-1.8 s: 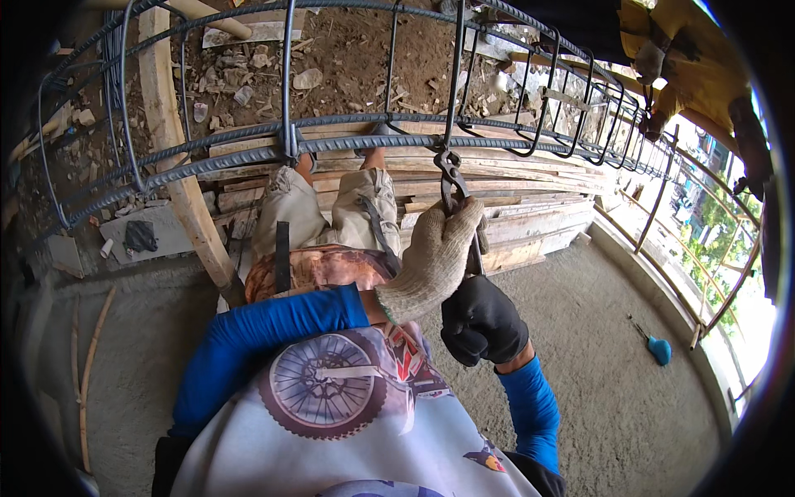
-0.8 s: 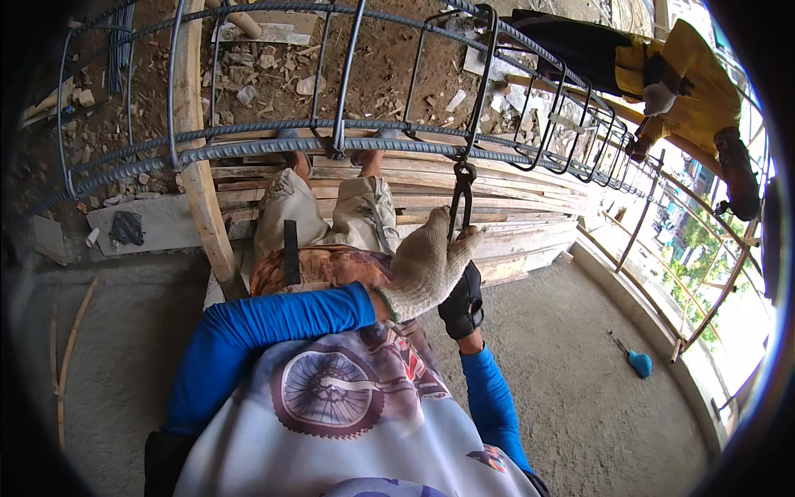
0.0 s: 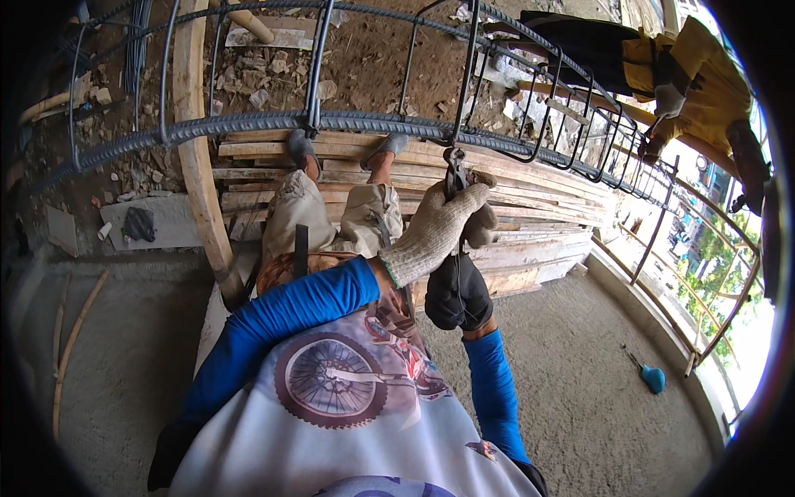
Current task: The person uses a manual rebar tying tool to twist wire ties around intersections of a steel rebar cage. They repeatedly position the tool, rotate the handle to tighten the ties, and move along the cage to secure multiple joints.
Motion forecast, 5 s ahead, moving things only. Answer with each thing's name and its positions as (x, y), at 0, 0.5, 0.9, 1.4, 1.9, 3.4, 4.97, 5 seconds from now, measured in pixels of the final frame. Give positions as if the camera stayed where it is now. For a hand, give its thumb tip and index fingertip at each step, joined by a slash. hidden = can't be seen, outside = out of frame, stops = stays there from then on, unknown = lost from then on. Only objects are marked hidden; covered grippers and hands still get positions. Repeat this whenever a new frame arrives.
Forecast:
long-handled steel tying pincers: (457, 211) (464, 221) (463, 208) (459, 210) (450, 213) (452, 212) (425, 221) (426, 223)
left hand: (484, 189)/(490, 188) (484, 185)/(493, 191) (483, 177)/(484, 187) (493, 191)/(476, 196) (480, 180)/(489, 193) (483, 204)/(468, 191) (406, 224)/(404, 219) (408, 223)/(406, 219)
right hand: (443, 277)/(440, 288) (477, 299)/(508, 262) (436, 275)/(470, 244) (425, 269)/(424, 263) (426, 274)/(425, 291) (429, 262)/(447, 237) (386, 299)/(397, 258) (388, 296)/(399, 258)

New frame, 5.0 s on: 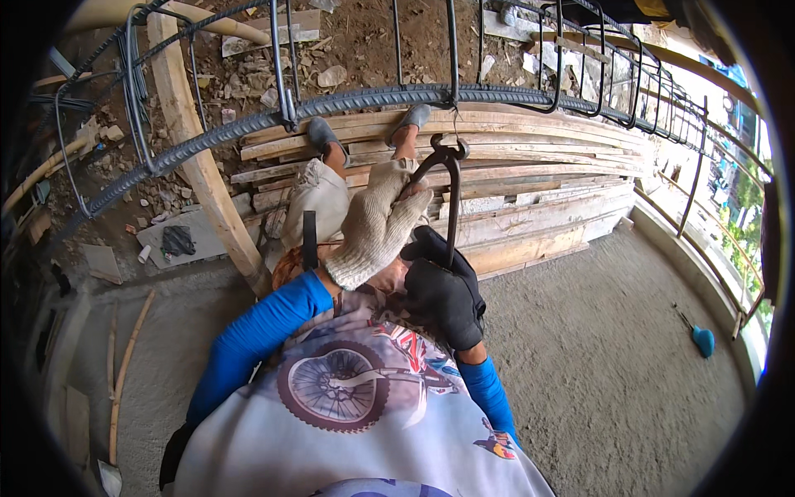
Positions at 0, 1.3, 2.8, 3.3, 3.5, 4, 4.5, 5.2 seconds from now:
long-handled steel tying pincers: (442, 189) (473, 170) (471, 181) (471, 189) (467, 163) (470, 178) (471, 180) (479, 183)
left hand: (420, 193)/(420, 187) (461, 192)/(456, 190) (493, 133)/(504, 143) (490, 123)/(493, 147) (489, 121)/(489, 145) (490, 138)/(494, 150) (488, 139)/(499, 140) (499, 126)/(509, 127)
right hand: (412, 272)/(420, 230) (473, 250)/(468, 233) (452, 249)/(455, 240) (453, 261)/(506, 223) (442, 226)/(492, 192) (448, 239)/(440, 234) (449, 226)/(443, 218) (466, 257)/(516, 208)

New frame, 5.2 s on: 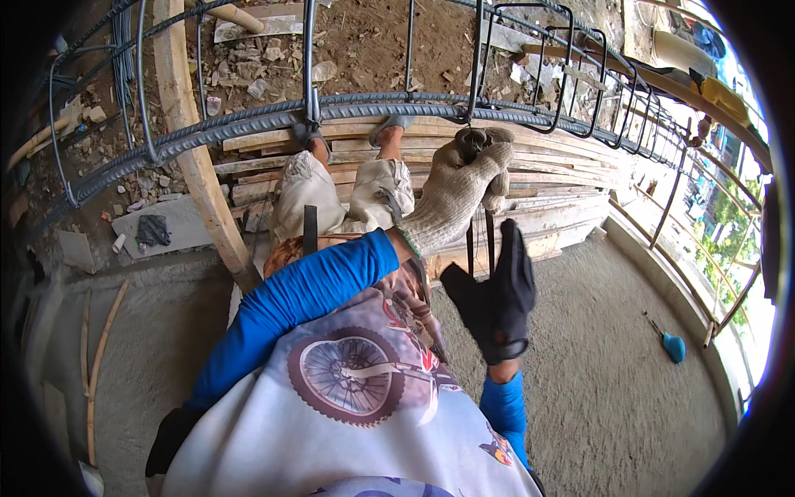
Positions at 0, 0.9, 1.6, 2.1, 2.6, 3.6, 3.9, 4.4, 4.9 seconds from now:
long-handled steel tying pincers: (478, 199) (469, 196) (467, 195) (466, 198) (470, 192) (492, 198) (514, 192) (525, 186) (564, 175)
left hand: (503, 147)/(510, 148) (502, 151)/(503, 171) (493, 148)/(499, 166) (491, 144)/(501, 159) (497, 146)/(498, 166) (500, 162)/(500, 177) (525, 130)/(544, 165) (527, 127)/(540, 153) (325, 27)/(371, 56)
right hand: (458, 266)/(509, 223) (448, 255)/(444, 240) (449, 268)/(439, 269) (451, 266)/(504, 231) (446, 273)/(434, 272) (475, 273)/(466, 279) (494, 256)/(489, 240) (508, 247)/(511, 213) (510, 253)/(512, 250)

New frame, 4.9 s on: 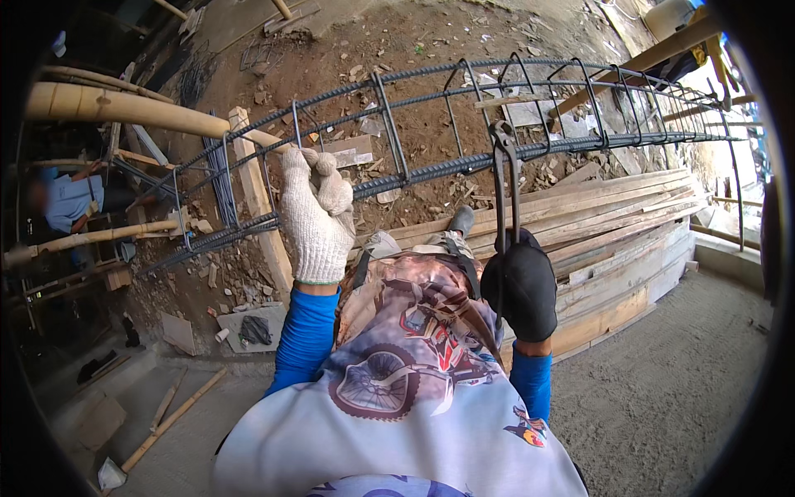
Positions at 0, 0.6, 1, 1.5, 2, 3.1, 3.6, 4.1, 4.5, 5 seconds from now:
long-handled steel tying pincers: (507, 186) (435, 218) (415, 228) (428, 225) (518, 225) (570, 130) (565, 129) (564, 131) (582, 117) (575, 102)
left hand: (290, 154)/(313, 160) (356, 185)/(362, 191) (347, 167)/(358, 178) (331, 151)/(350, 165) (317, 157)/(326, 141) (481, 116)/(489, 109) (472, 142)/(477, 132) (490, 127)/(498, 118) (488, 110)/(497, 102) (476, 102)/(487, 97)
right hand: (482, 271)/(490, 271) (446, 269)/(455, 246) (432, 267)/(436, 241) (430, 267)/(436, 247) (497, 256)/(510, 246) (570, 162)/(574, 151) (568, 162)/(571, 151) (568, 161)/(573, 148) (575, 150)/(582, 146) (565, 133)/(572, 132)

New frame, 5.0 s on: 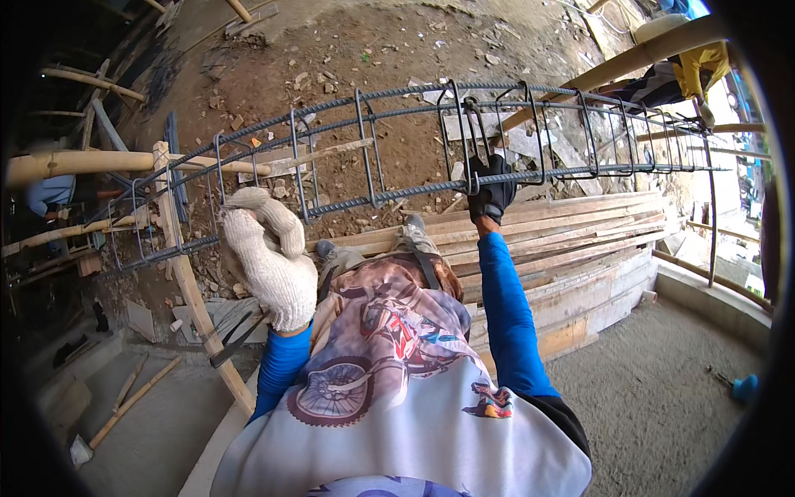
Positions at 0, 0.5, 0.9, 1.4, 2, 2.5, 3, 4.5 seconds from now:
short flat wooden stick: (323, 153) (323, 153) (323, 153) (323, 153) (321, 151) (246, 229) (260, 222) (256, 224)
left hand: (227, 213)/(256, 194) (195, 221)/(223, 197) (295, 210)/(322, 201) (268, 218)/(295, 212) (224, 269)/(224, 259) (257, 241)/(252, 233) (270, 241)/(265, 233) (338, 212)/(349, 211)
right hand: (471, 166)/(483, 165) (452, 244)/(470, 229) (358, 260)/(362, 235) (340, 296)/(334, 266) (356, 157)/(354, 137) (294, 220)/(286, 208) (294, 222)/(288, 211) (295, 221)/(284, 218)

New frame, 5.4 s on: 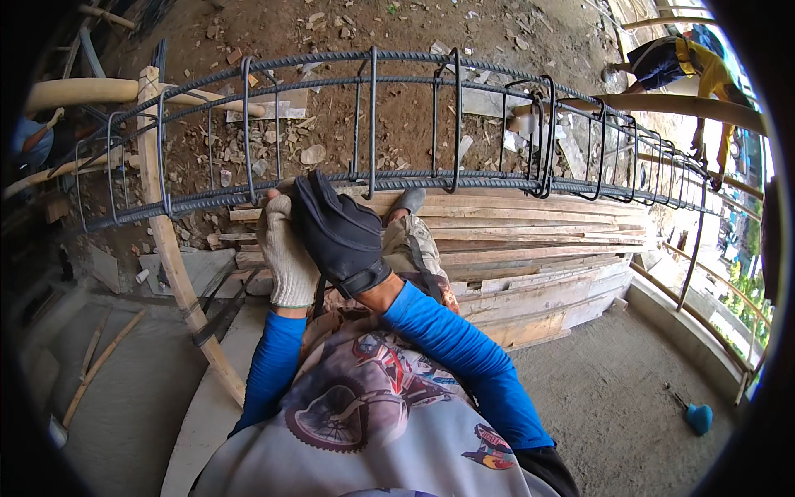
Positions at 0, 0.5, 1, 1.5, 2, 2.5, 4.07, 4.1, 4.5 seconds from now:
short flat wooden stick: hidden hidden (315, 195) (315, 197) (319, 198) (319, 200) (334, 222) (334, 222) (334, 211)
left hand: (280, 200)/(286, 203) (282, 196)/(288, 197) (293, 189)/(303, 182) (294, 189)/(305, 182) (294, 193)/(301, 180) (293, 189)/(301, 182) (286, 200)/(290, 203) (284, 201)/(287, 206) (292, 185)/(298, 203)
right hand: (302, 222)/(298, 185) (364, 210)/(368, 182) (376, 198)/(383, 176) (377, 196)/(382, 174) (372, 198)/(379, 172) (369, 200)/(378, 173) (368, 205)/(371, 173) (368, 205)/(371, 172) (369, 196)/(375, 165)

